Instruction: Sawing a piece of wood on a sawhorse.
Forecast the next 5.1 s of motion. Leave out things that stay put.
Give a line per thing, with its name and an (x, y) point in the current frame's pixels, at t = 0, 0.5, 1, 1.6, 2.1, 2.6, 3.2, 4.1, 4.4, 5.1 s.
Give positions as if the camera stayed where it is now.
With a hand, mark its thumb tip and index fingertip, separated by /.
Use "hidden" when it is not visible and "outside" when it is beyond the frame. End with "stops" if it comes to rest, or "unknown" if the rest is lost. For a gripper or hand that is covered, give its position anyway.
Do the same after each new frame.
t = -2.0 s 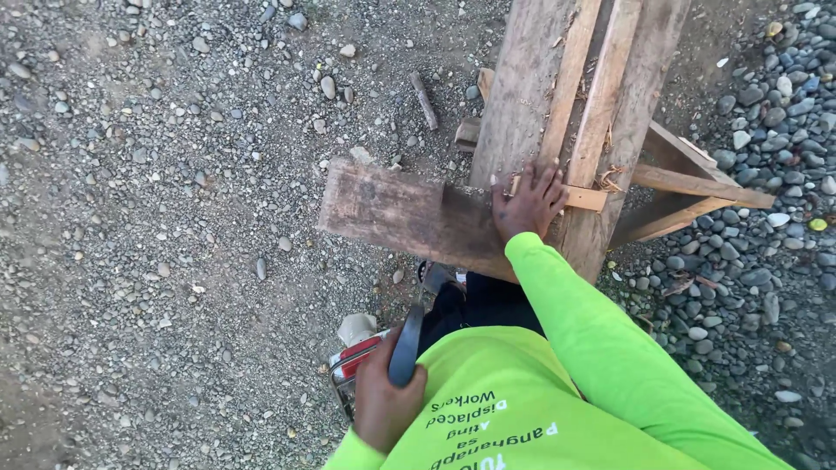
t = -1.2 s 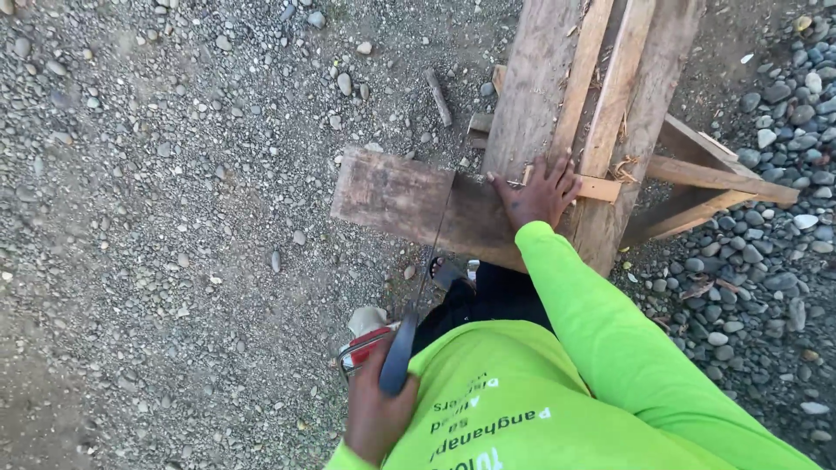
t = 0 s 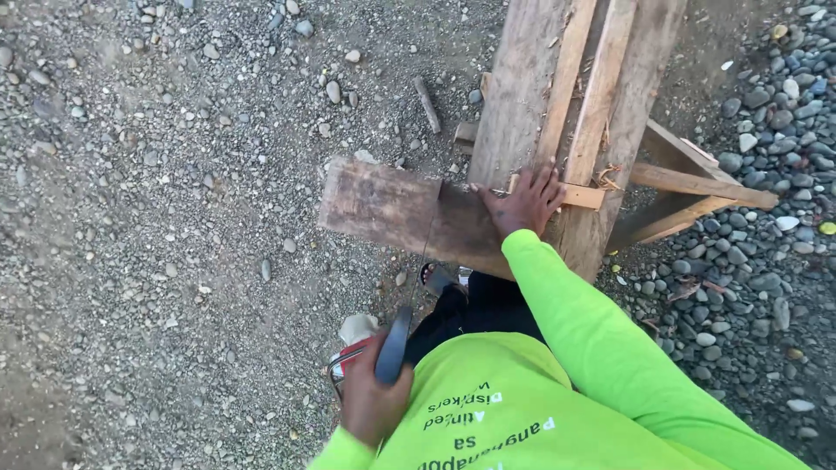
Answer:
hand saw with dark handle: (408, 305) (436, 192) (407, 314) (439, 200) (425, 257) (439, 204) (446, 180) (436, 217) (445, 185) (444, 198)
left hand: (406, 365)/(391, 325) (440, 231)/(426, 208) (404, 374)/(388, 333) (443, 245)/(431, 222) (425, 305)/(404, 280) (444, 248)/(428, 234) (450, 218)/(436, 202) (439, 265)/(427, 246) (450, 221)/(439, 209) (446, 239)/(435, 214)

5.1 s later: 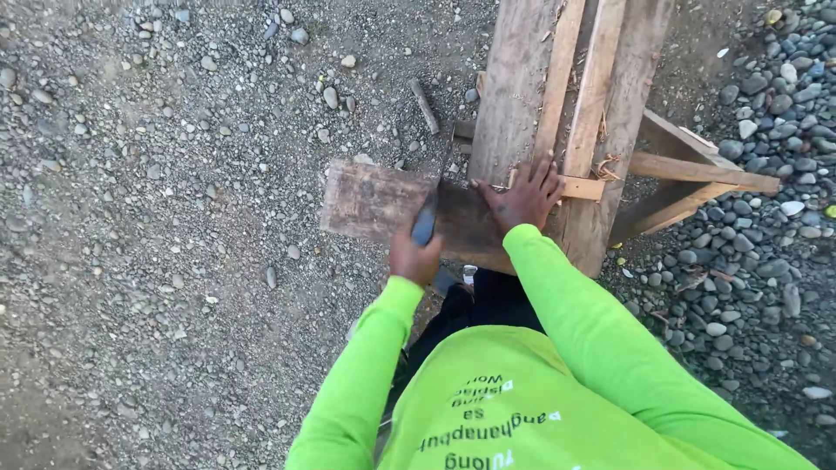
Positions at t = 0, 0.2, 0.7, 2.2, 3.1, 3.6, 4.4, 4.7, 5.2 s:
hand saw with dark handle: (435, 193) (441, 171) (407, 320) (442, 180) (435, 189) (421, 257) (450, 175) (454, 164) (452, 159)
short dark weathered plank: (434, 215) (434, 210) (433, 211) (438, 209) (435, 213) (432, 211) (436, 207) (437, 206) (435, 195)
left hand: (439, 234)/(427, 210) (447, 207)/(432, 187) (405, 383)/(386, 341) (447, 222)/(435, 203) (438, 232)/(426, 215) (424, 308)/(408, 279) (460, 215)/(442, 204) (471, 204)/(445, 185) (465, 196)/(448, 189)
right hand: (477, 184)/(527, 164) (477, 180)/(527, 161) (478, 179)/(525, 159) (479, 177)/(530, 159) (481, 178)/(527, 161) (480, 177)/(528, 160) (485, 175)/(533, 158) (489, 172)/(537, 159) (490, 165)/(546, 144)

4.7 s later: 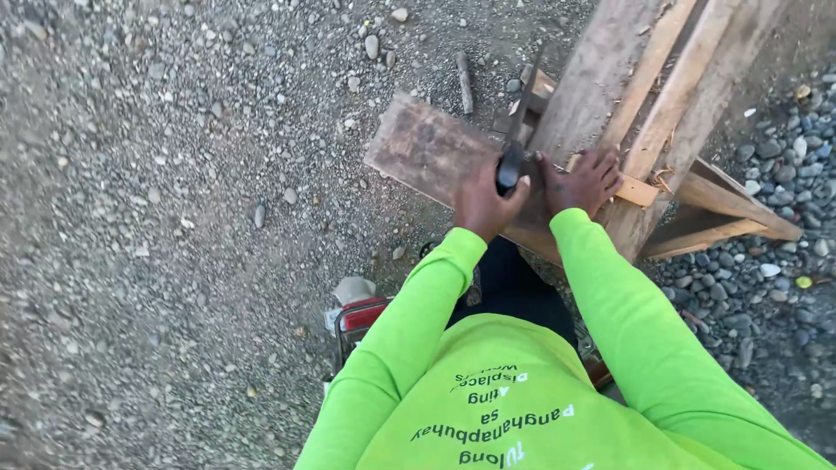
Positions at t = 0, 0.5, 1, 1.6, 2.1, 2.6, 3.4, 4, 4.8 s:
hand saw with dark handle: (520, 134) (518, 129) (510, 141) (471, 207) (484, 155) (485, 155) (483, 151) (483, 153) (451, 247)
left hand: (526, 179)/(502, 155) (521, 170)/(501, 161) (510, 173)/(497, 149) (464, 257)/(451, 224) (483, 199)/(469, 184) (481, 198)/(468, 175) (477, 196)/(466, 184) (481, 198)/(470, 186) (447, 299)/(429, 260)
right hand: (538, 156)/(586, 155) (541, 149)/(598, 143) (534, 152)/(583, 150) (527, 152)/(578, 146) (520, 158)/(574, 150) (521, 155)/(575, 147) (523, 154)/(574, 146) (516, 156)/(564, 137) (519, 155)/(559, 145)

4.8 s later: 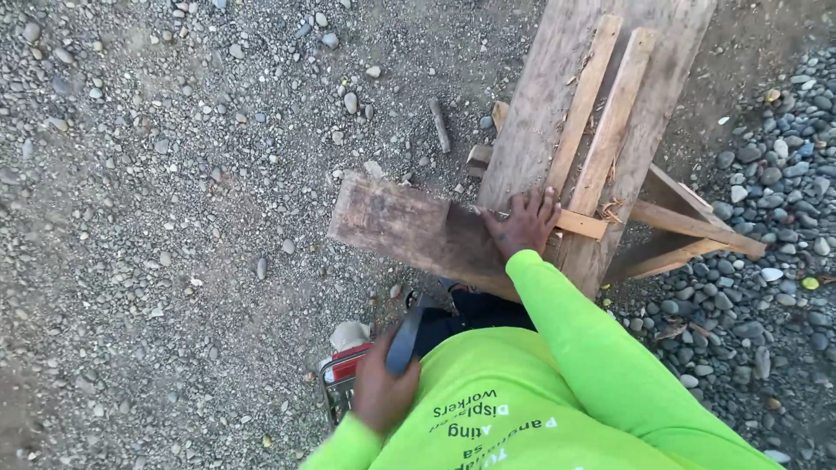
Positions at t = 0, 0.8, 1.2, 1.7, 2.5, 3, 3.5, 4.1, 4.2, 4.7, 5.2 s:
hand saw with dark handle: (417, 308) (464, 196) (463, 196) (460, 197) (421, 283) (410, 325) (444, 229) (414, 313) (396, 355) (447, 222) (452, 225)
short dark weathered plank: (438, 236) (454, 233) (453, 222) (450, 229) (443, 232) (443, 233) (445, 234) (446, 231) (445, 231) (448, 224) (448, 224)
left hand: (416, 360)/(398, 323) (478, 220)/(464, 225) (470, 221)/(458, 227) (463, 227)/(450, 233) (427, 336)/(413, 333) (414, 380)/(402, 384) (447, 274)/(438, 275) (414, 370)/(407, 362) (395, 421)/(389, 412) (446, 267)/(436, 266) (460, 271)/(445, 270)
right hand: (479, 211)/(516, 197) (473, 248)/(495, 206) (477, 284)/(497, 222) (473, 287)/(493, 224) (467, 289)/(485, 227) (465, 290)/(484, 233) (470, 292)/(485, 233) (472, 290)/(488, 231) stops

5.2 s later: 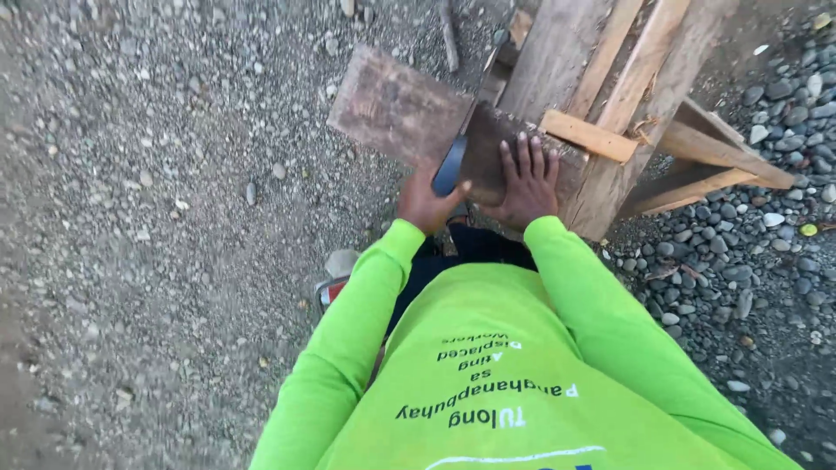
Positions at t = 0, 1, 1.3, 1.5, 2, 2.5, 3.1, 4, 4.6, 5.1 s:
hand saw with dark handle: (464, 132) (428, 166) (455, 128) (461, 119) (459, 118) (455, 116) (466, 96) stops
short dark weathered plank: (457, 136) (431, 167) (452, 141) (455, 134) (459, 127) (454, 133) (456, 135) (452, 140) stops
left hand: (469, 185)/(451, 184) (430, 212)/(417, 211) (448, 182)/(431, 173) (462, 178)/(444, 182) (460, 168)/(449, 173) stops
right hand: (479, 211)/(505, 143) (456, 237)/(475, 171) (474, 209)/(502, 141) (476, 201)/(505, 134) (474, 203)/(502, 131) (474, 199)/(497, 132) (484, 183)/(528, 130) (553, 146)/(571, 145) (547, 150)/(571, 149) (543, 147)/(568, 156)

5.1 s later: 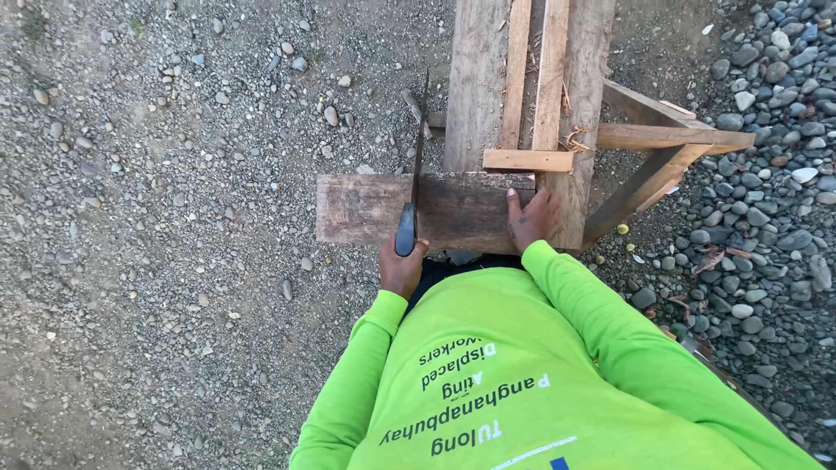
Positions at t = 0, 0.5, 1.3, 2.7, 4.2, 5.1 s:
hand saw with dark handle: (415, 176) (415, 167) (441, 96) (436, 78) (426, 205) (424, 186)
short dark weathered plank: (426, 211) (425, 205) (455, 139) (440, 129) (429, 137) (429, 134)
left hand: (426, 241)/(420, 246) (422, 236)/(416, 243) (449, 172)/(439, 184) (450, 155)/(439, 164) (443, 270)/(435, 272) (440, 247)/(430, 251)
right hand: (510, 193)/(538, 193) (518, 190)/(537, 181) (561, 114)/(581, 112) (522, 110)/(538, 81) (491, 107)/(520, 86) (489, 112)/(519, 91)

